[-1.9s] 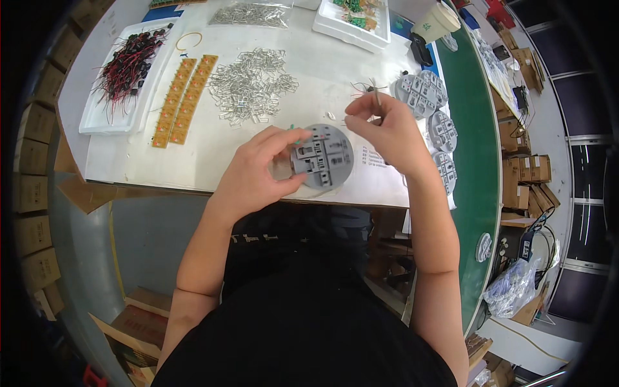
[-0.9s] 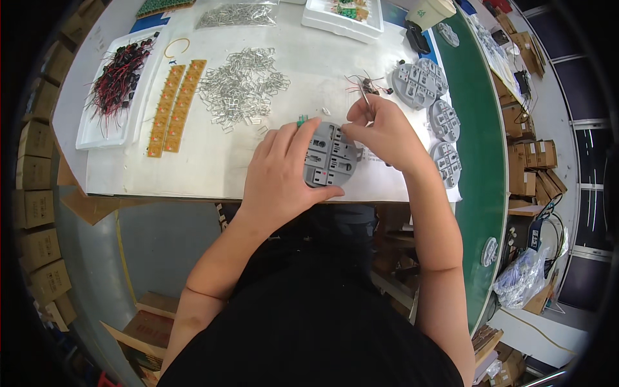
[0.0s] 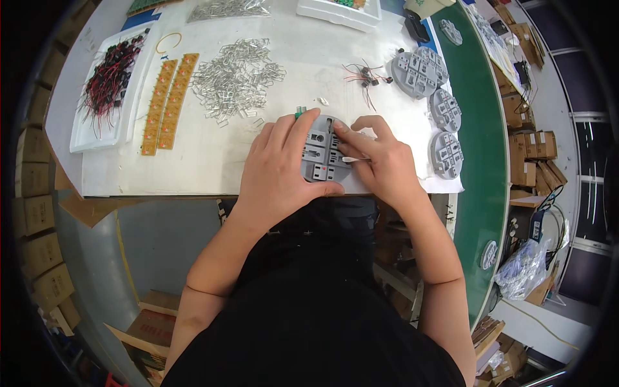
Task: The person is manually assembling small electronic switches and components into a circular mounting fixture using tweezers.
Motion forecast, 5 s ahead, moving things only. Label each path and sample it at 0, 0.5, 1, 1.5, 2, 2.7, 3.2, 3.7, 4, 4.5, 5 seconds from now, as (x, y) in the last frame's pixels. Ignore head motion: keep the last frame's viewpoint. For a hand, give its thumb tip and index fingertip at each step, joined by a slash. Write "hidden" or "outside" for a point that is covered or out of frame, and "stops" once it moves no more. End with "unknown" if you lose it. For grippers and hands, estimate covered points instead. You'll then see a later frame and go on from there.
round gray plastic fixture: (324, 149) (317, 149) (325, 152) (323, 153) (328, 155) (335, 152) (335, 152) (335, 152) (335, 152) (330, 152) (333, 158)
metal tweezers: (358, 160) (349, 173) (387, 158) (403, 135) (398, 86) (421, 166) (426, 175) (409, 188) (415, 173) (337, 158) (328, 197)
small green switch board: (300, 113) (300, 113) (332, 123) (336, 126) stops
black component with red wires: hidden hidden hidden hidden hidden (369, 152) (375, 159) (366, 167) (371, 163) (352, 157) (345, 160)
left hand: (336, 191)/(314, 113) (323, 176)/(306, 111) (323, 132)/(324, 116) (327, 134)/(334, 118) (336, 138)/(337, 109) (351, 163)/(352, 147) (358, 166)/(359, 151) (354, 165)/(354, 156) (349, 161)/(343, 161) (330, 160)/(324, 153) (331, 183)/(336, 119)
right hand: (343, 149)/(340, 132) (337, 150)/(344, 134) (361, 136)/(373, 135) (382, 118)/(387, 110) (389, 98)/(395, 88) (360, 161)/(369, 147) (369, 164)/(375, 151) (362, 175)/(369, 158) (364, 170)/(369, 157) (358, 165)/(356, 156) (349, 181)/(348, 157)

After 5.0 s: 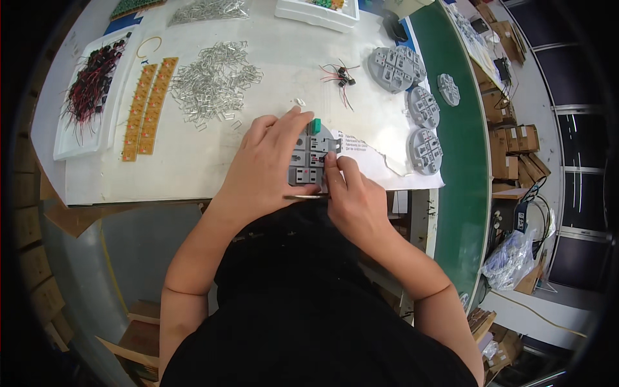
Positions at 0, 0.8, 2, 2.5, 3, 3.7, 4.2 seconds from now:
round gray plastic fixture: (311, 158) (294, 150) (297, 152) (299, 154) (291, 157) (290, 159) (302, 156)
metal tweezers: (308, 196) (341, 146) (293, 159) (296, 154) (292, 155) (287, 153) (319, 143)
small green switch board: (316, 126) (315, 157) (316, 151) hidden hidden hidden (318, 152)
black component with red wires: (323, 159) (265, 145) stops
left hand: (310, 183)/(313, 118) (289, 192)/(280, 111) (296, 196)/(277, 112) (293, 195)/(282, 113) (292, 195)/(287, 113) (290, 195)/(286, 113) (279, 191)/(269, 110)
right hand: (328, 180)/(327, 156) (357, 167)/(351, 139) (314, 174)/(302, 163) (315, 163)/(296, 152) (312, 161)/(291, 153) (306, 162)/(319, 163) (314, 172)/(324, 162)

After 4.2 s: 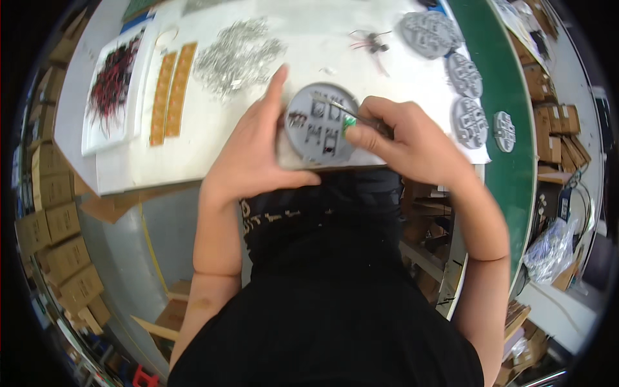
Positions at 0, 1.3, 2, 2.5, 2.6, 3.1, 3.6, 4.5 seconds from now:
round gray plastic fixture: (323, 123) (547, 122) stops
round gray plastic fixture: (504, 132) (518, 132) (322, 117) (328, 121) (330, 117) (323, 116) (325, 115) (316, 129)
metal tweezers: (350, 113) (516, 152) (282, 40) (289, 27) (302, 19) (331, 52) (335, 45) (329, 144)
small green switch board: hidden (291, 102) (301, 78) (301, 78) (301, 78) (301, 78) (301, 78) (273, 97)
left hand: (312, 167)/(295, 83) (299, 125)/(293, 93) (324, 153)/(305, 79) (331, 159)/(319, 83) (333, 158)/(321, 84) (337, 157)/(311, 80) (339, 156)/(314, 81) (294, 102)/(277, 72)
right hand: (347, 144)/(358, 133) (502, 150)/(507, 149) (295, 54)/(295, 48) (300, 48)/(300, 43) (308, 44)/(309, 40) (340, 90)/(342, 76) (337, 85)/(341, 69) (338, 130)/(337, 109)

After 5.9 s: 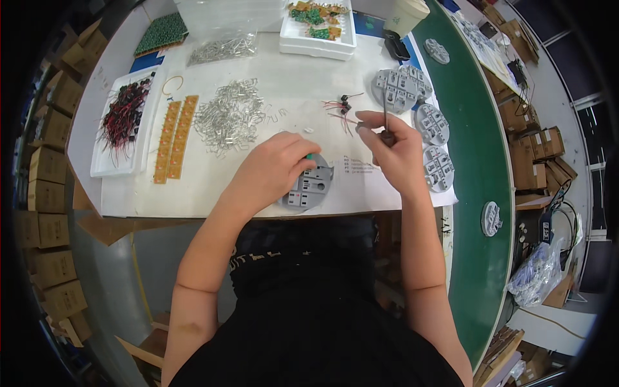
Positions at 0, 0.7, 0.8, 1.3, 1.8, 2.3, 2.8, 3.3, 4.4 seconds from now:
round gray plastic fixture: (305, 182) (304, 178) (304, 178) (303, 179) (298, 168) (298, 168) (303, 177) (309, 181) (318, 173)
metal tweezers: (385, 121) (337, 178) (320, 173) (327, 181) (370, 207) (368, 187) (313, 179) (301, 205) (322, 179)
black component with red wires: (361, 125) (323, 186) (324, 184) (329, 188) (336, 193) (330, 187) (322, 186) (317, 185) (297, 169)
left hand: (311, 166)/(312, 153) (301, 184)/(297, 178) (303, 183)/(297, 179) (300, 188)/(302, 170) (329, 210)/(325, 186) (315, 189)/(312, 190) (305, 198)/(302, 163) (308, 207)/(311, 144) (318, 211)/(300, 142)
right hand: (360, 130)/(360, 120) (328, 192)/(327, 180) (330, 191)/(327, 182) (333, 189)/(325, 179) (338, 197)/(336, 186) (332, 191)/(331, 178) (333, 188)/(329, 180) (328, 206)/(326, 189) (339, 186)/(352, 187)

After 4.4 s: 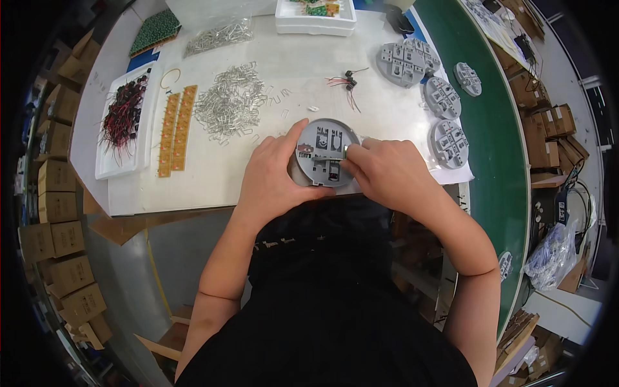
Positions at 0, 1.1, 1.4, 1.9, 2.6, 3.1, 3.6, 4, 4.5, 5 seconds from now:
round gray plastic fixture: (327, 153) (324, 154) (322, 155) (319, 155) (510, 105) (518, 162) stops
round gray plastic fixture: (467, 78) (467, 78) (467, 78) (467, 78) (467, 78) (500, 129) (314, 144) (308, 150) (304, 145) (313, 147)
metal tweezers: (331, 159) (323, 155) (319, 153) (321, 157) hidden hidden (370, 119) (281, 74) (333, 79) (341, 98)
small green switch board: hidden hidden hidden hidden (281, 141) (283, 145) (290, 140) (295, 136) (303, 131) (306, 133)
left hand: (328, 192)/(305, 122) (328, 194)/(309, 121) (328, 193)/(310, 121) (326, 192)/(308, 120) (277, 137)/(285, 131) (281, 153)/(284, 135) (310, 181)/(296, 117) (317, 186)/(299, 119) (326, 180)/(307, 118) (328, 180)/(308, 121)
right hand: (350, 165)/(363, 165) (337, 158)/(352, 156) (344, 162)/(352, 159) (352, 166)/(353, 159) (506, 111)/(506, 113) (473, 135)/(481, 136) (351, 126)/(349, 116) (293, 94)/(295, 88) (331, 104)/(338, 106) (337, 119)/(345, 123)

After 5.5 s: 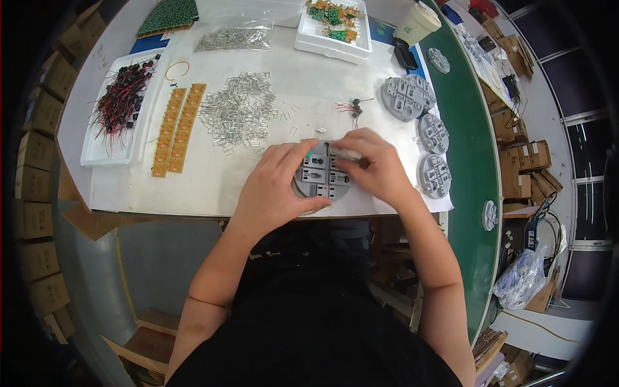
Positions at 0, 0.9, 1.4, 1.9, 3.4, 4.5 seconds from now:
round gray plastic fixture: (322, 172) (332, 176) (331, 179) (340, 175) (326, 171) (338, 166)
metal tweezers: (344, 158) (327, 194) (366, 158) (406, 122) hidden (420, 183)
small green switch board: (309, 154) (327, 150) (328, 156) hidden (333, 147) (315, 139)
black component with red wires: hidden hidden (344, 115) (376, 121) (337, 174) hidden
left hand: (323, 203)/(314, 145) (327, 158)/(327, 146) (327, 165)/(333, 148) (349, 139)/(355, 99) (326, 175)/(316, 169) (332, 197)/(350, 141)
right hand: (337, 164)/(346, 156) (330, 180)/(339, 170) (349, 121)/(349, 114) (375, 129)/(373, 121) (345, 188)/(345, 182) (389, 183)/(384, 166)

